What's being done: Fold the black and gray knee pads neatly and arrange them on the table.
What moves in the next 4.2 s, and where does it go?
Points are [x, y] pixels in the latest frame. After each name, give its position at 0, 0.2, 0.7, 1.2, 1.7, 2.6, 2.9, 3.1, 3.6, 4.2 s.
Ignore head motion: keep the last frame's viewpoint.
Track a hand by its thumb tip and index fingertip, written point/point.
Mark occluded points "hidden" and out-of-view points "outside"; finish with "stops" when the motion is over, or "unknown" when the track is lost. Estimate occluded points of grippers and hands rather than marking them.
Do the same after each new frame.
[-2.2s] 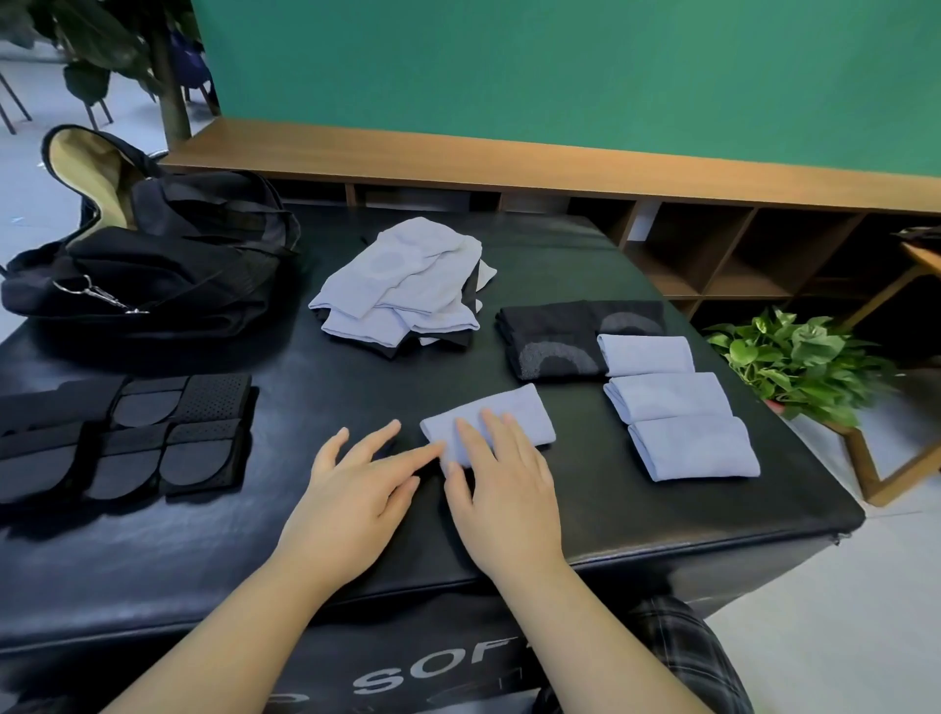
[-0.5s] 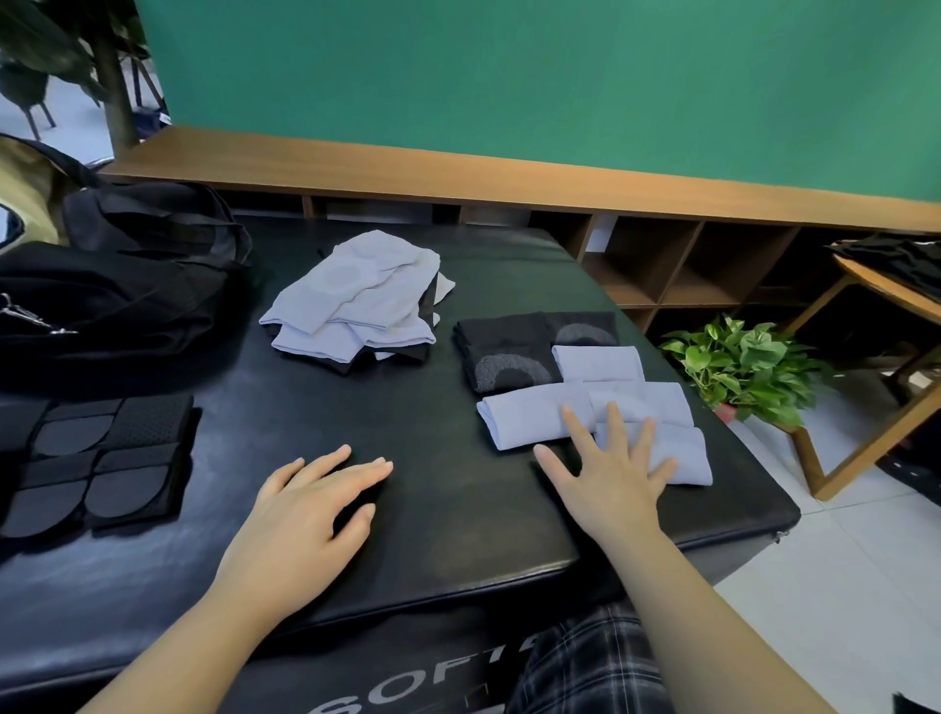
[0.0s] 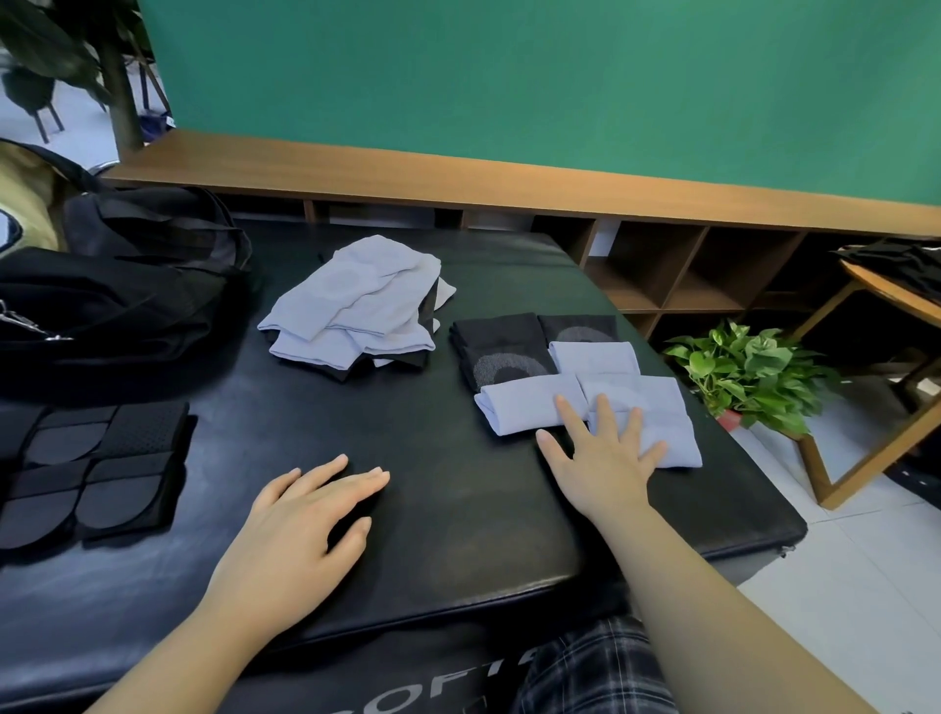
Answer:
gray knee pad: [338, 286] [338, 286] [338, 286] [338, 286] [337, 281] [321, 378] [317, 392] [321, 409] [333, 472] [334, 470]
left hand: [360, 517]/[393, 467] [362, 516]/[392, 467] [369, 487]/[349, 412] [369, 401]/[365, 345] [352, 358]/[327, 333] [306, 510]/[357, 458] [325, 497]/[315, 444] [326, 523]/[335, 484] [319, 528]/[326, 502] [305, 508]/[316, 426]
right hand: [545, 428]/[561, 393] [544, 421]/[559, 387] [501, 433]/[526, 381] [470, 444]/[481, 384] [469, 444]/[477, 391] [486, 450]/[486, 405] [476, 472]/[470, 438] [461, 492]/[448, 444] [410, 522]/[395, 469] [371, 522]/[361, 453]

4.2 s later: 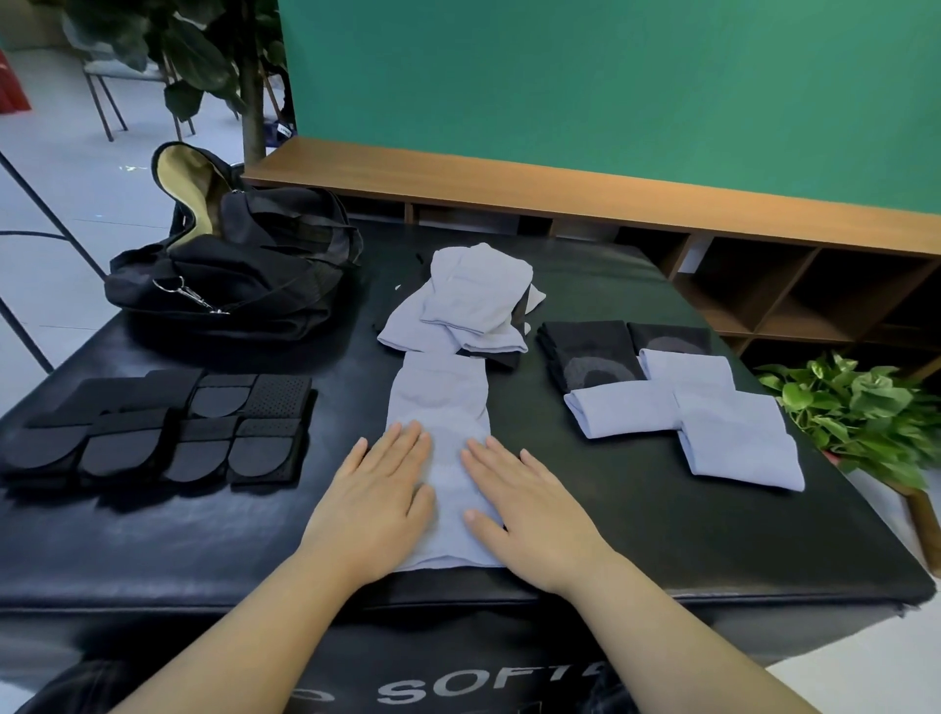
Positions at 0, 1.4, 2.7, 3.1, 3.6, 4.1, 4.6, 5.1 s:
gray knee pad: [438, 453] [439, 462] [440, 444] [458, 456] [451, 449] [464, 471] [464, 474] [468, 485]
left hand: [418, 484]/[422, 411] [419, 553]/[412, 476] [398, 499]/[407, 484] [420, 502]/[397, 461] [402, 506]/[411, 502] [385, 496]/[378, 442] [424, 523]/[431, 495] [438, 527]/[422, 479]
right hand: [472, 506]/[460, 441] [496, 508]/[486, 519] [480, 488]/[467, 468] [463, 516]/[439, 511] [499, 471]/[502, 435] [514, 501]/[523, 539] [520, 487]/[505, 477] [522, 553]/[480, 523]

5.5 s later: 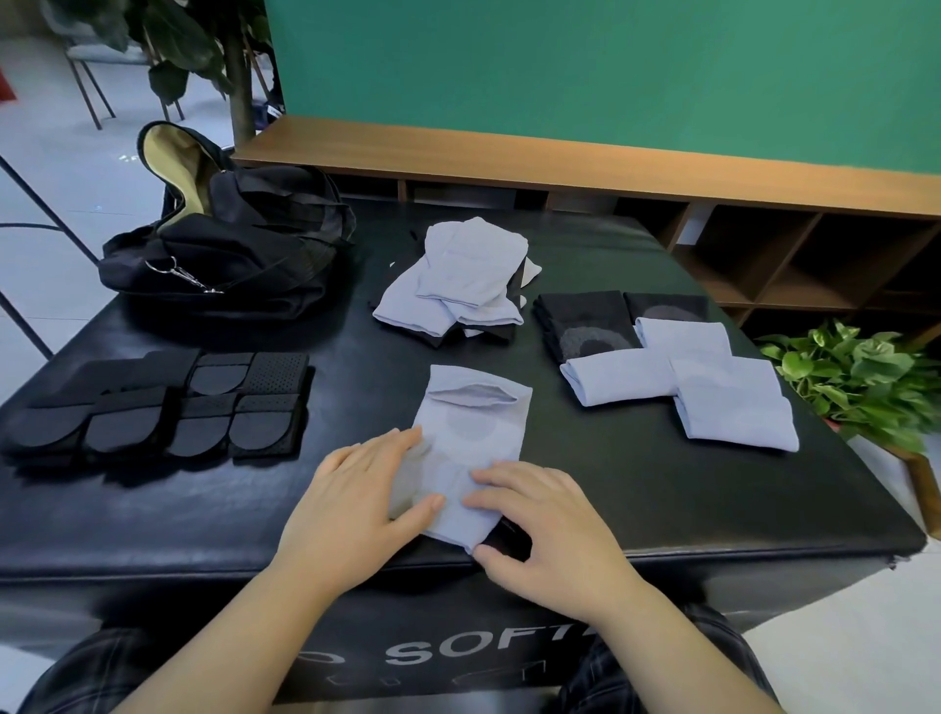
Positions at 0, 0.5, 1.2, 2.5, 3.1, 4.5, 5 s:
gray knee pad: [465, 452] [467, 453] [469, 436] [467, 430] [469, 442] [472, 415] [472, 421]
left hand: [437, 495]/[425, 426] [452, 549]/[440, 444] [432, 497]/[428, 437] [426, 481]/[439, 445] [407, 482]/[436, 430] [430, 383]/[395, 364] [417, 400]/[438, 386]
right hand: [475, 549]/[461, 502] [502, 543]/[476, 503] [503, 488]/[500, 503] [506, 493]/[490, 444] [500, 499]/[503, 499] [518, 395]/[520, 424] [516, 422]/[510, 411]

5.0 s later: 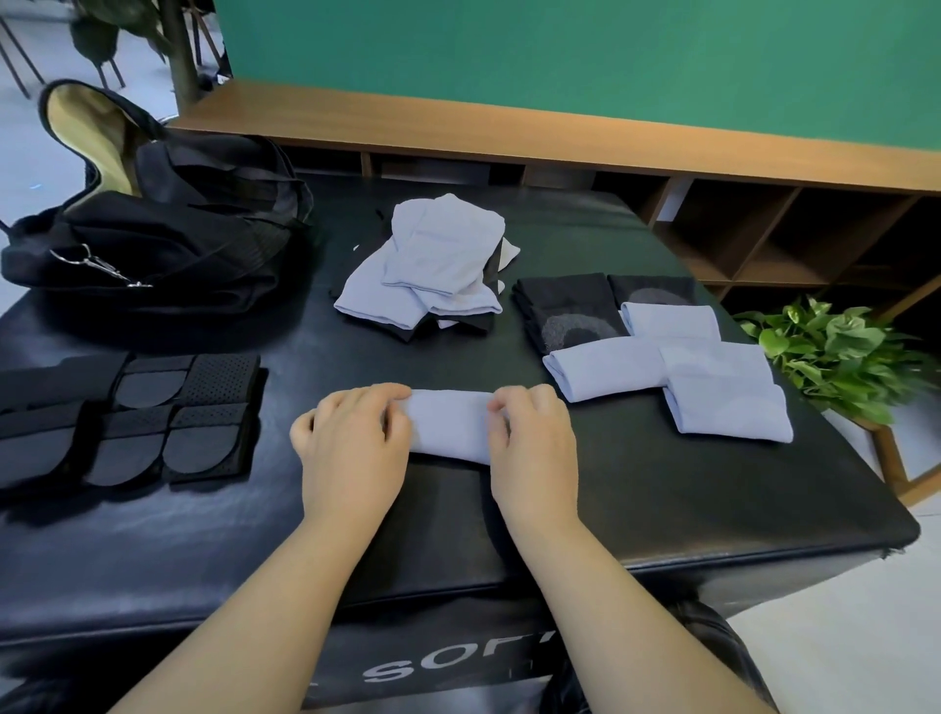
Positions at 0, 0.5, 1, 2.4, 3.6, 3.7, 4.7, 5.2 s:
gray knee pad: [448, 424] [512, 436] [596, 434] [627, 398] [618, 400] stops
gray knee pad: [443, 244] [443, 244] [443, 244] [443, 244] [446, 241] [446, 246] [447, 402] [424, 460]
left hand: [385, 405]/[408, 387] [455, 454]/[480, 419] [464, 471]/[490, 422] [453, 423]/[439, 367] [457, 333]/[447, 287] [449, 346]/[442, 296] [407, 479]/[435, 432] [427, 514]/[444, 462]
right hand: [497, 423]/[490, 412] [486, 452]/[526, 433] [574, 443]/[629, 416] [533, 409]/[567, 360] [504, 415]/[516, 380] [507, 416]/[517, 381] [490, 488]/[441, 456] [499, 490]/[455, 451]

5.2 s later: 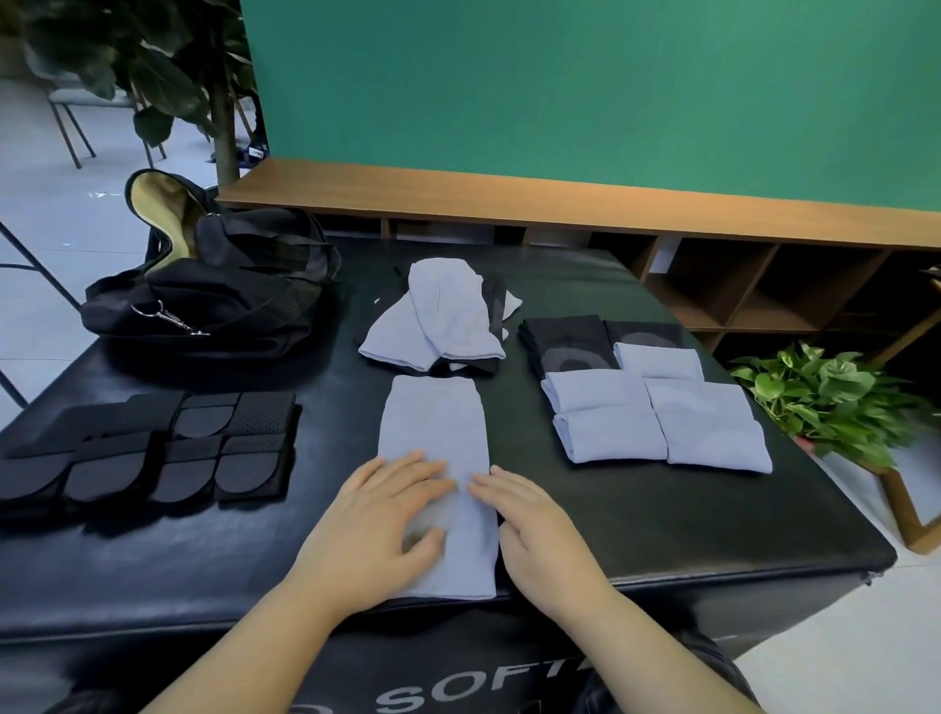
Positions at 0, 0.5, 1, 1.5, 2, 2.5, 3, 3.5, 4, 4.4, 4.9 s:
gray knee pad: [438, 483] [437, 480] [433, 485] [431, 482] [431, 464] [432, 461] [432, 460] [437, 455] [438, 458] [445, 456] [450, 476]
left hand: [441, 531]/[456, 486] [427, 478]/[399, 419] [431, 598]/[428, 519] [423, 571]/[423, 518] [393, 524]/[380, 469] [380, 492]/[383, 496] [396, 541]/[428, 524] [421, 518]/[385, 503] [396, 515]/[393, 505] [399, 512]/[385, 485] [429, 533]/[422, 496]
right hand: [505, 512]/[465, 477] [468, 509]/[471, 454] [483, 516]/[457, 469] [470, 593]/[454, 529] [477, 510]/[492, 535] [477, 479]/[489, 506] [481, 488]/[467, 478] [461, 510]/[439, 504] [486, 489]/[486, 452] [489, 503]/[485, 495] [500, 497]/[489, 471]

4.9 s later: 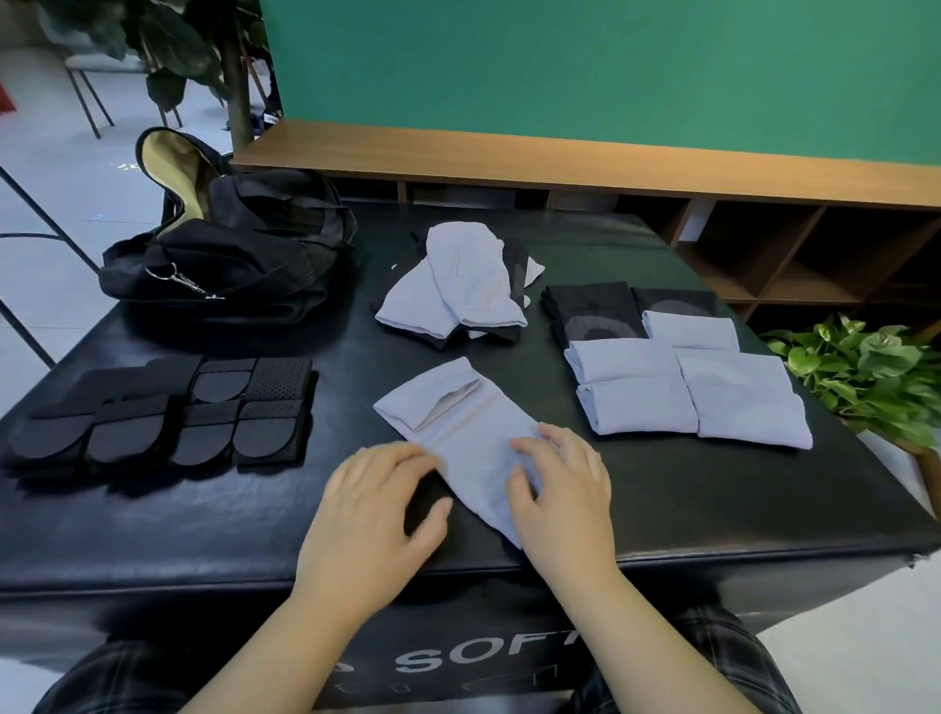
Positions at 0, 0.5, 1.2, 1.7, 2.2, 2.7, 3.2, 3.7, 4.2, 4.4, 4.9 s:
gray knee pad: [470, 445] [464, 458] [460, 458] [457, 441] [455, 429] [455, 427] [456, 426] [456, 429] [456, 447] [454, 443] [458, 427]
left hand: [448, 502]/[441, 465] [477, 573]/[474, 508] [457, 552]/[455, 491] [428, 492]/[426, 456] [408, 449]/[393, 411] [434, 489]/[438, 464] [415, 482]/[428, 449] [414, 480]/[415, 468] [421, 485]/[411, 440] [420, 471]/[406, 408] [407, 411]/[383, 385]
right hand: [521, 468]/[509, 441] [523, 489]/[496, 469] [522, 536]/[491, 500] [522, 525]/[493, 477] [509, 443]/[519, 472] [503, 448]/[494, 429] [509, 473]/[494, 454] [503, 487]/[487, 450] [499, 474]/[500, 471] [502, 459]/[496, 450] [510, 410]/[519, 443]

